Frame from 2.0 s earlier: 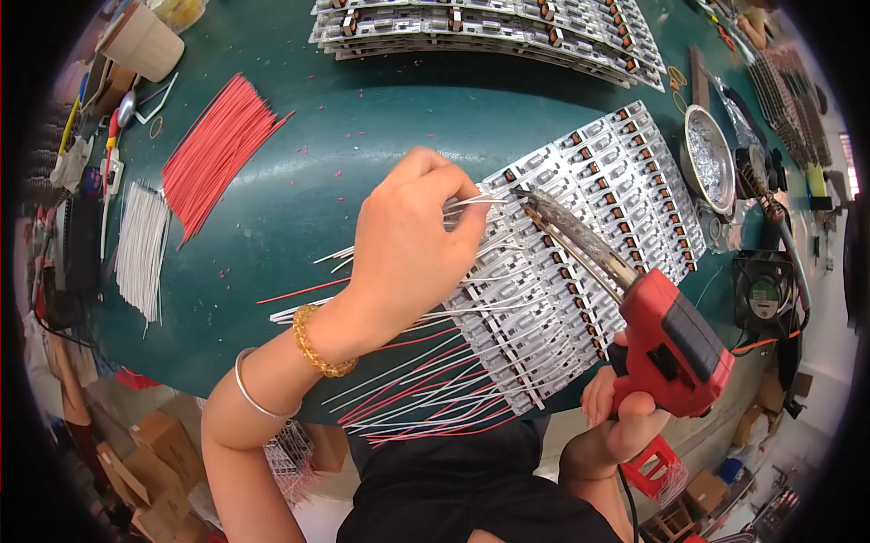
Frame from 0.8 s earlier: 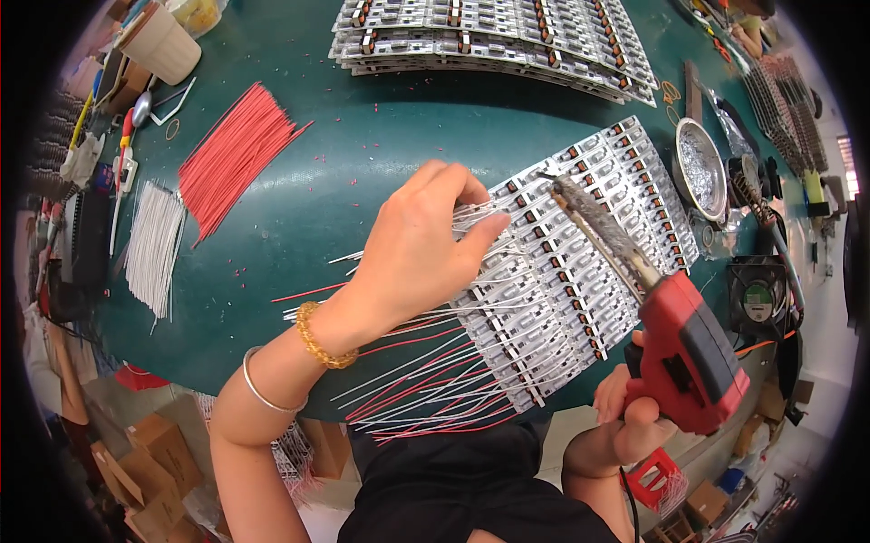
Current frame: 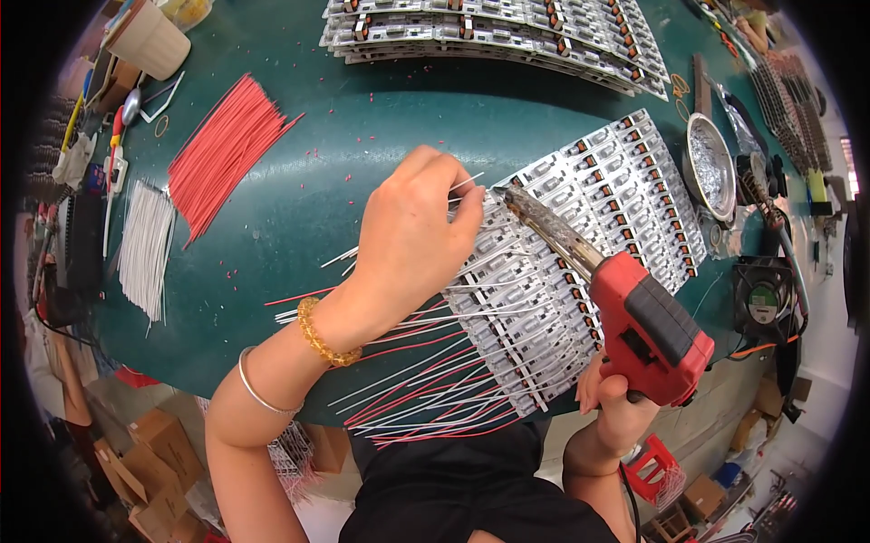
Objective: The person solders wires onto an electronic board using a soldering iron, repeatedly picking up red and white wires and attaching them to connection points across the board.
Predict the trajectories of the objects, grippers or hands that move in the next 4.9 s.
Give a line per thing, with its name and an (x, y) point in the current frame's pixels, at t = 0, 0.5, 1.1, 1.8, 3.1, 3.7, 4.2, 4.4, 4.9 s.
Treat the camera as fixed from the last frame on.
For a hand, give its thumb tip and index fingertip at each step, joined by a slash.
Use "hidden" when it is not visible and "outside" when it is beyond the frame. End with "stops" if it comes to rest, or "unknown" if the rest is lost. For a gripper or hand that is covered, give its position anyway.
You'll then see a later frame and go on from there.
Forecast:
red soldering gun: (623, 292) (660, 309) (712, 313) (600, 351) (594, 365) (627, 375) (660, 382) (657, 379) (603, 382)
white circuit board panel with wires: (574, 258) (574, 258) (574, 258) (507, 307) stops
small bunch of white wires: (453, 198) (459, 195) (152, 226) hidden hidden hidden hidden hidden hidden
small bunch of red wires: hidden hidden hidden hidden (256, 134) (170, 101) (231, 104) (230, 113) (367, 252)
left hand: (476, 192)/(459, 193) (473, 192)/(461, 196) (146, 223)/(157, 231) (301, 315)/(307, 295) (260, 144)/(253, 141) (251, 140)/(247, 135) (283, 184)/(284, 169) (289, 194)/(288, 178) (395, 274)/(366, 269)
right hand: (609, 383)/(605, 332) (642, 407)/(634, 327) (699, 387)/(672, 316) (586, 446)/(558, 360) (564, 445)/(550, 374) (584, 443)/(573, 374) (625, 446)/(612, 380) (614, 446)/(609, 376) (571, 477)/(575, 378)

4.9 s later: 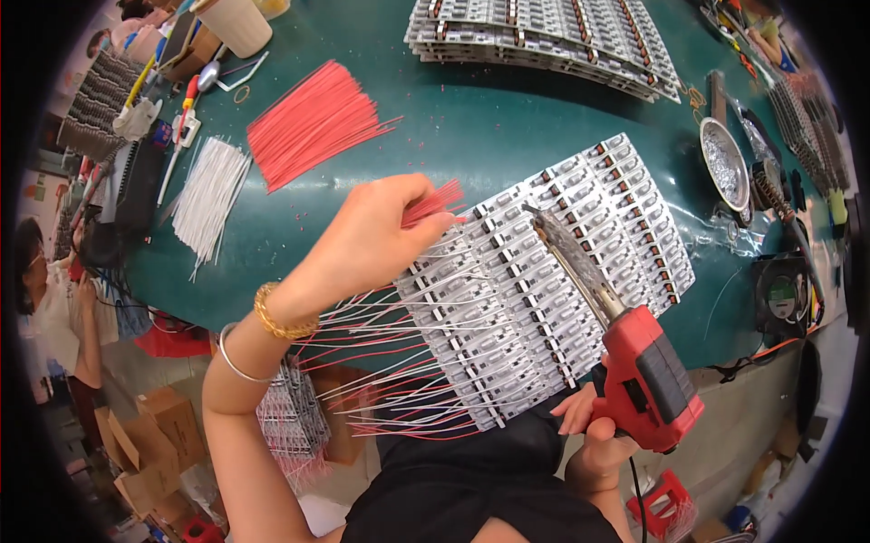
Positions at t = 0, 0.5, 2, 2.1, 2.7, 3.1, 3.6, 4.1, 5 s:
red soldering gun: (631, 342) (603, 345) (606, 367) (605, 365) (616, 376) (617, 390) (620, 392) (629, 396) (607, 401)
small bunch of red wires: (424, 208) (432, 228) (453, 242) (453, 242) (450, 240) (460, 262) (467, 264) (424, 225) (469, 271)
left hand: (447, 229)/(420, 224) (449, 233)/(430, 231) (454, 250)/(444, 237) (454, 251)/(445, 237) (453, 250)/(444, 237) (460, 266)/(450, 263) (461, 267)/(451, 261) (427, 223)/(424, 223) (466, 280)/(453, 273)
right hand: (602, 433)/(604, 350) (578, 433)/(574, 370) (579, 454)/(573, 393) (576, 452)/(571, 394) (586, 462)/(590, 383) (590, 472)/(588, 395) (585, 471)/(588, 400) (592, 472)/(590, 393) (584, 474)/(580, 416)

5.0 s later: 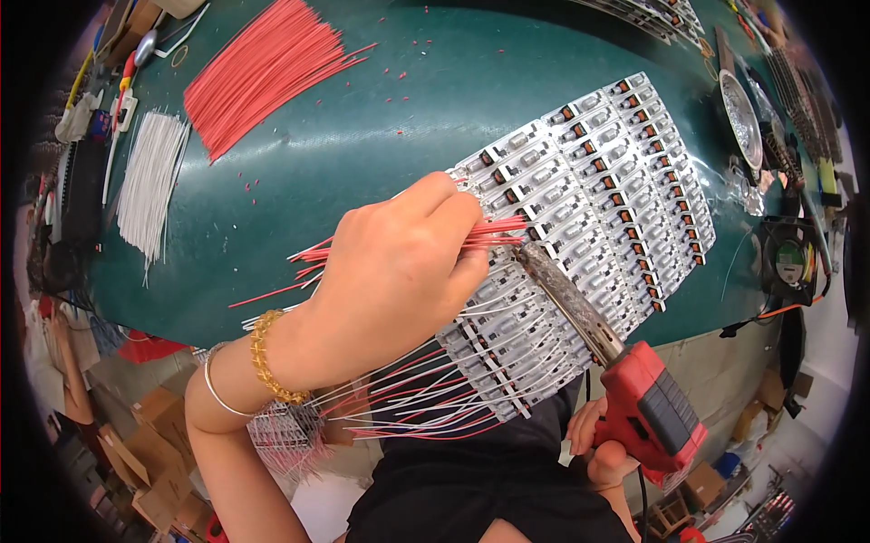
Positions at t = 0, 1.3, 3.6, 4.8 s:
red soldering gun: (633, 373) (663, 384) (618, 378) (634, 396)
small bunch of red wires: (478, 233) (485, 250) (493, 248) (496, 277)
left hand: (475, 246)/(458, 238) (489, 257)/(476, 253) (486, 250)/(473, 251) (490, 275)/(478, 278)
right hand: (618, 458)/(602, 388) (643, 470)/(623, 379) (572, 439)/(572, 434) (616, 472)/(598, 406)

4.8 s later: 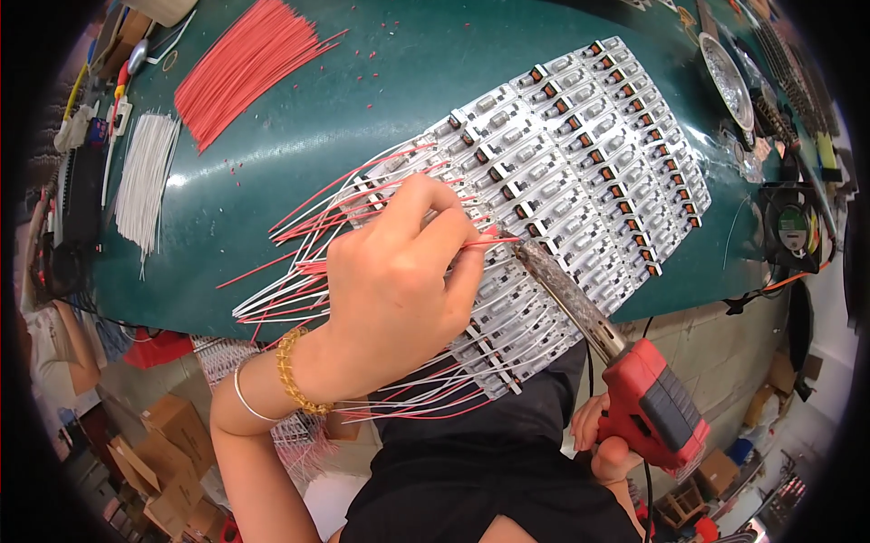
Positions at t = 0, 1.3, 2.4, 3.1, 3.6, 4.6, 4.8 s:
red soldering gun: (636, 372) (649, 389) (646, 395) (647, 396) (642, 399) (639, 391) (640, 391)
small bunch of red wires: (473, 243) (479, 265) stops
left hand: (467, 242)/(454, 244) (484, 258)/(469, 261) (486, 255)/(468, 262) (485, 254)/(470, 261) (480, 251)/(473, 260) (476, 259)/(467, 257) (478, 259)/(468, 260)
right hand: (620, 455)/(599, 385) (628, 473)/(614, 393) (618, 477)/(618, 388) (584, 443)/(578, 393) (616, 464)/(594, 455) (616, 457)/(588, 447) (613, 470)/(589, 447)

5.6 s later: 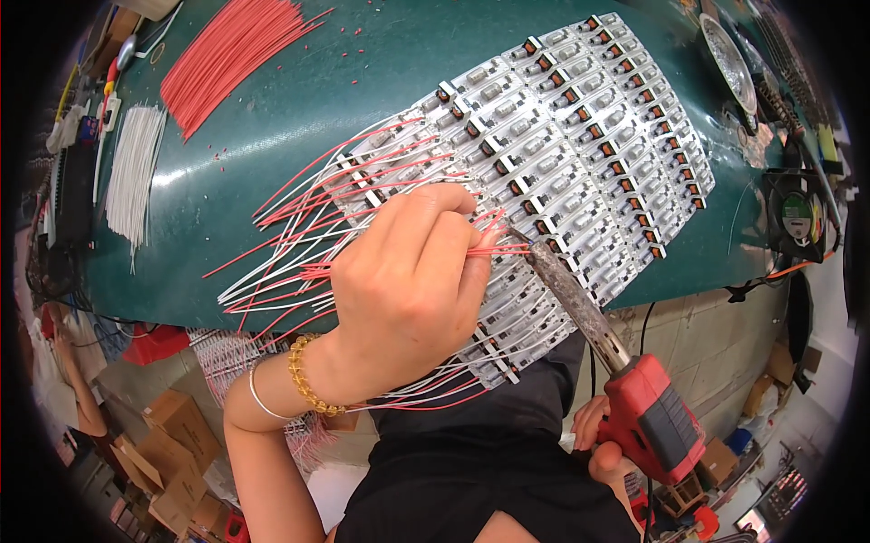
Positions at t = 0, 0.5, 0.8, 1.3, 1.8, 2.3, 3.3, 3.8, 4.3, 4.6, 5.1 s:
red soldering gun: (638, 387) (645, 392) (735, 387) (802, 205) (670, 389) (660, 394) (680, 399) (658, 404) (658, 409) stops
small bunch of red wires: (478, 252) (486, 251) (486, 244) (351, 224) (488, 255) (506, 260) (479, 334) (508, 290) stops
left hand: (472, 242)/(460, 241) (482, 238)/(468, 236) (476, 239)/(465, 236) (368, 220)/(367, 211) (482, 260)/(468, 255) (479, 262)/(467, 262) (486, 308)/(481, 294) (499, 282)/(497, 282) stops
right hand: (610, 469)/(602, 404) (607, 478)/(615, 392) (671, 458)/(703, 361) (792, 241)/(775, 213) (641, 474)/(640, 374) (652, 421)/(613, 405) (656, 475)/(645, 387) (635, 478)/(627, 399) (623, 482)/(622, 411) (624, 481)/(617, 407) (623, 481)/(627, 399)

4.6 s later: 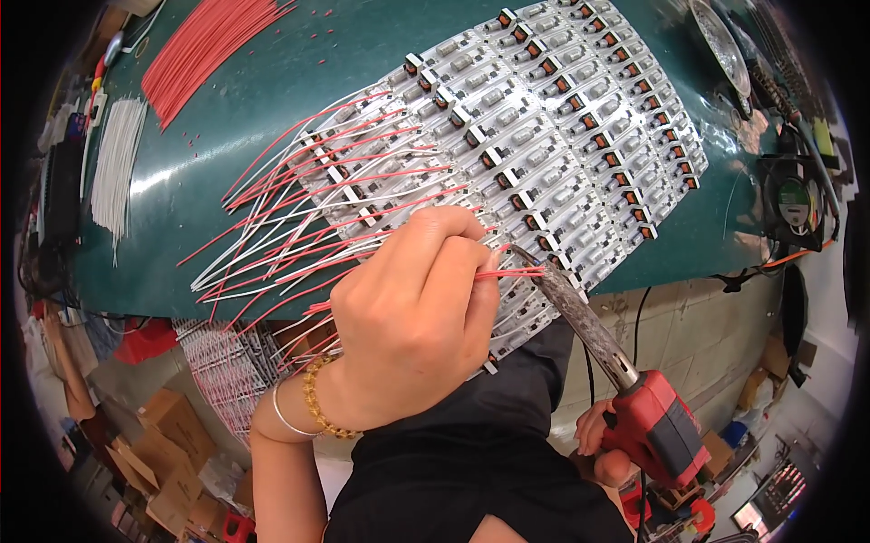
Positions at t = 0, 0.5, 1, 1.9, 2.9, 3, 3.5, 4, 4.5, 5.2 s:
red soldering gun: (644, 399) (648, 406) (648, 409) (664, 400) (638, 417) (648, 419) (658, 423) (635, 425) (652, 426) (682, 380)
small bunch of red wires: (487, 274) (485, 273) (490, 295) (509, 280) (515, 289) (517, 290) (343, 353) (350, 354) (345, 343) (288, 9)
left hand: (476, 261)/(470, 260) (475, 263)/(470, 261) (483, 284)/(481, 286) (500, 290)/(486, 281) (491, 296)/(493, 300) (495, 295)/(497, 301) (502, 322)/(504, 323) (505, 313)/(508, 324) (503, 310)/(499, 324) (264, 20)/(262, 19)
right hand: (615, 479)/(608, 400) (614, 480)/(618, 392) (610, 481)/(618, 400) (641, 475)/(630, 388) (602, 489)/(597, 411) (619, 490)/(615, 407) (631, 487)/(633, 399) (609, 484)/(593, 462) (620, 490)/(629, 405) (660, 443)/(650, 373)

